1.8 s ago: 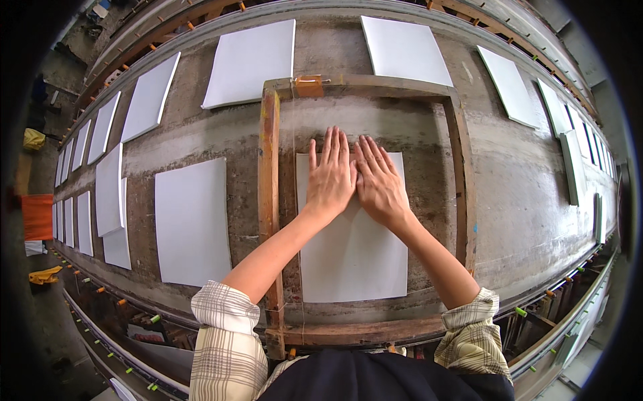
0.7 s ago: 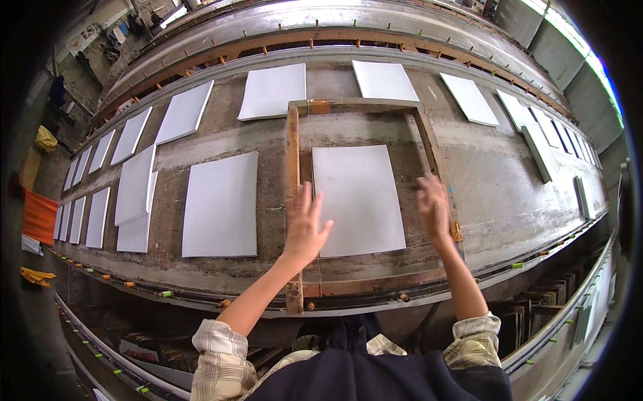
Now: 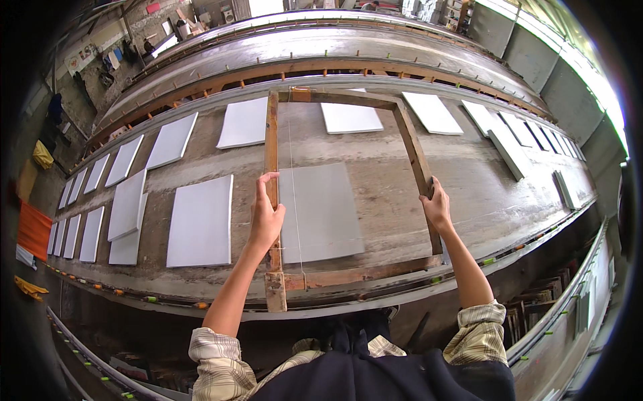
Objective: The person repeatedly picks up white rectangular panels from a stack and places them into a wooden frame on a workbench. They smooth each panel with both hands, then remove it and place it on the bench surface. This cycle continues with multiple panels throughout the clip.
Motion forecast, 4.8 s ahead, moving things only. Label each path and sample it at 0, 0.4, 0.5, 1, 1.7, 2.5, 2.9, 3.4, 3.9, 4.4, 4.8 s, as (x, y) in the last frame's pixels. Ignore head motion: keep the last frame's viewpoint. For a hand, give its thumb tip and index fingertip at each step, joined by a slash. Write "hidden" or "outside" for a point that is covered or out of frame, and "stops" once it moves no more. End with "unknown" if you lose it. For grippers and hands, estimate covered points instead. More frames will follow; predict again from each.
wooden frame: (350, 190) (423, 189) (427, 192) (430, 198) (431, 199) (428, 185) stops
white rectangular panel: (127, 205) (127, 205) (127, 205) (127, 205) (127, 205) (127, 205) (127, 205) (127, 205) (129, 208) (121, 194) (210, 173)
left hand: (281, 207)/(276, 175) (372, 201)/(371, 177) (379, 206)/(379, 183) (382, 215)/(383, 195) (389, 218)/(394, 202) (247, 256)/(242, 244) (197, 272)/(195, 259) (131, 257)/(128, 251) (123, 239)/(120, 236) (111, 222)/(111, 213) (183, 230)/(181, 197)
right hand: (422, 198)/(434, 177) (476, 196)/(485, 178) (478, 199)/(486, 182) (477, 200)/(482, 184) (480, 200)/(486, 184) (298, 242)/(289, 231) (214, 257)/(205, 254) (159, 226)/(157, 225) (148, 227)/(150, 215) (153, 191)/(155, 184) (282, 199)/(277, 186)

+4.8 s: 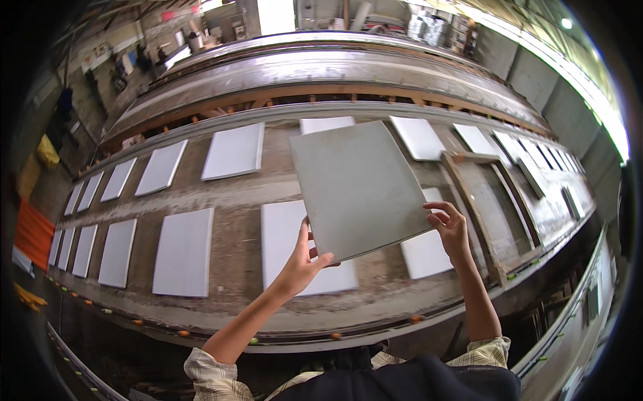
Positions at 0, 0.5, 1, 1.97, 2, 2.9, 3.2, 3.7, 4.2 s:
white rectangular panel: (359, 190) (435, 222) (442, 225) (442, 225) (442, 225) (442, 225) (442, 225) (435, 223) (501, 191)
left hand: (332, 254)/(309, 215) (399, 261)/(386, 238) (453, 249)/(443, 219) (470, 238)/(471, 213) (471, 238)/(473, 212) (482, 232)/(482, 214) (432, 239)/(421, 221) (409, 254)/(396, 234) (483, 219)/(473, 201)
right hand: (427, 220)/(423, 209) (467, 252)/(467, 239) (489, 242)/(486, 231) (519, 220)/(522, 208) (520, 220)/(523, 208) (526, 217)/(528, 206) (490, 224)/(486, 211) (462, 227)/(456, 213) (516, 195)/(515, 184)

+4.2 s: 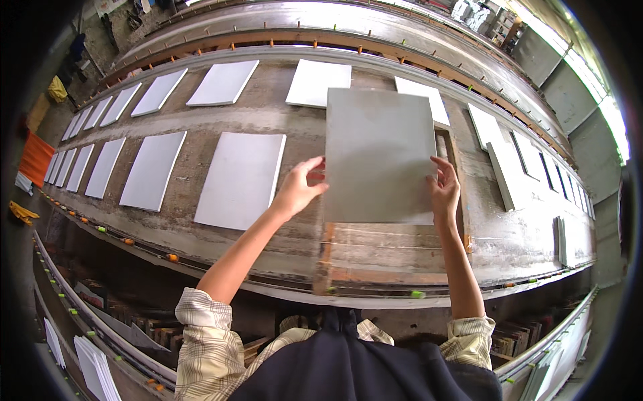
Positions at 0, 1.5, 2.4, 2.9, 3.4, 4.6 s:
white rectangular panel: (381, 156) (388, 199) stops
left hand: (326, 187)/(322, 159) (345, 217)/(342, 196) (341, 216)/(340, 192) (342, 216)/(341, 192) (343, 222)/(342, 198) (384, 191)/(380, 164)
right hand: (427, 177)/(430, 159) (412, 219)/(423, 200) (411, 218)/(420, 198) (411, 219)/(419, 201) (412, 222)/(419, 203) (390, 190)/(387, 169)

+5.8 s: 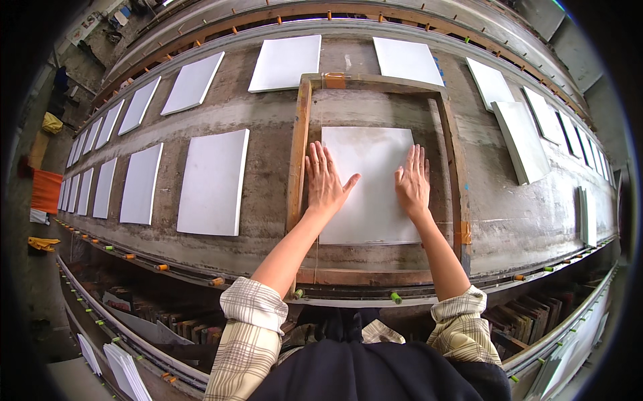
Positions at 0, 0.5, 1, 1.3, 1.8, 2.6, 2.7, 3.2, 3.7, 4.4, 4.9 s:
stack of white panels: (521, 141) (521, 141) (521, 141) (521, 141) (521, 141) (521, 141) (521, 141) (521, 141) (516, 143) (535, 154) (240, 139)
left hand: (359, 175)/(323, 147) (369, 216)/(340, 172) (377, 216)/(356, 167) (368, 166)/(342, 131) (367, 163)/(346, 128) (370, 196)/(355, 163) (381, 200)/(366, 169) (509, 180)/(499, 160) (511, 159)/(495, 159) (507, 156)/(492, 156) (204, 191)/(214, 181)
right hand: (402, 168)/(416, 147) (395, 197)/(411, 170) (375, 204)/(393, 171) (381, 162)/(397, 137) (385, 134)/(400, 117) (388, 197)/(398, 172) (400, 216)/(403, 192) (546, 197)/(550, 188) (532, 171)/(537, 166) (572, 188)/(554, 170) (296, 137)/(316, 106)

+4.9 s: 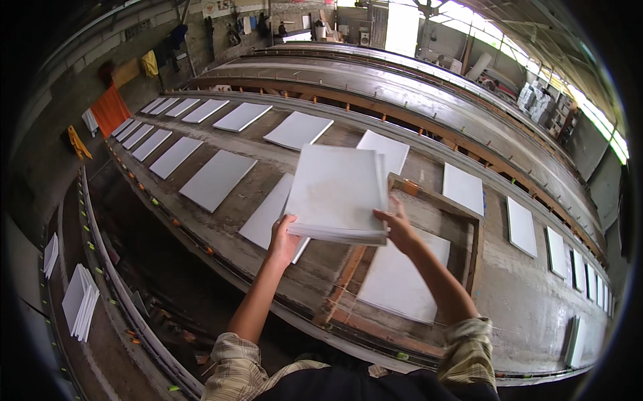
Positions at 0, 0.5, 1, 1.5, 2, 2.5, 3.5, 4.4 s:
wooden frame: (414, 261) (414, 261) (412, 270) (425, 262) (494, 279) (495, 294) (500, 302) (500, 302)
stack of white panels: (339, 194) (309, 210) stops
left hand: (295, 215)/(301, 213) (317, 247)/(312, 227) (347, 276)/(356, 248) (355, 265)/(369, 244) (442, 291)/(450, 282) (447, 307)/(452, 298) (463, 316)/(467, 297) (280, 242)/(264, 229)
right hand: (376, 213)/(392, 198) (404, 256)/(408, 237) (457, 308)/(478, 292) (461, 301)/(479, 284) (520, 312)/(535, 295) (519, 318)/(534, 302) (522, 320)/(539, 303) (336, 242)/(340, 224)

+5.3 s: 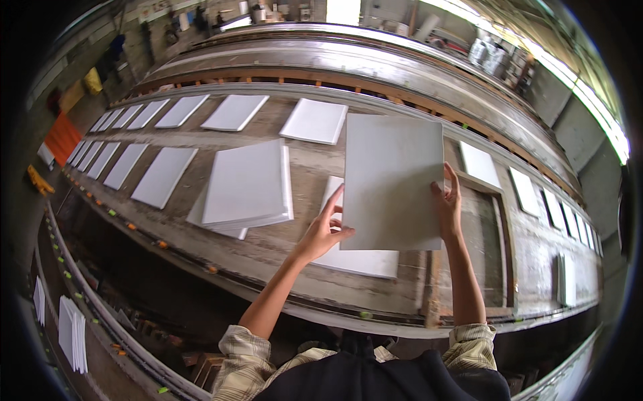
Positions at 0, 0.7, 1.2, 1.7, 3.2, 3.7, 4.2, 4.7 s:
white rectangular panel: (393, 182) (463, 241) (460, 249) (463, 250) stops
left hand: (353, 231)/(342, 188) (431, 252)/(429, 248) (431, 255)/(430, 255) (430, 256)/(429, 255) (447, 264)/(438, 240) (455, 219)/(449, 198) (457, 267)/(455, 243) (447, 272)/(453, 246)
right hand: (432, 186)/(444, 167) (483, 243)/(489, 231) (479, 250)/(486, 238) (473, 248)/(481, 238) (464, 263)/(471, 245) (464, 221)/(467, 206) (460, 263)/(468, 243) (484, 268)/(495, 250)

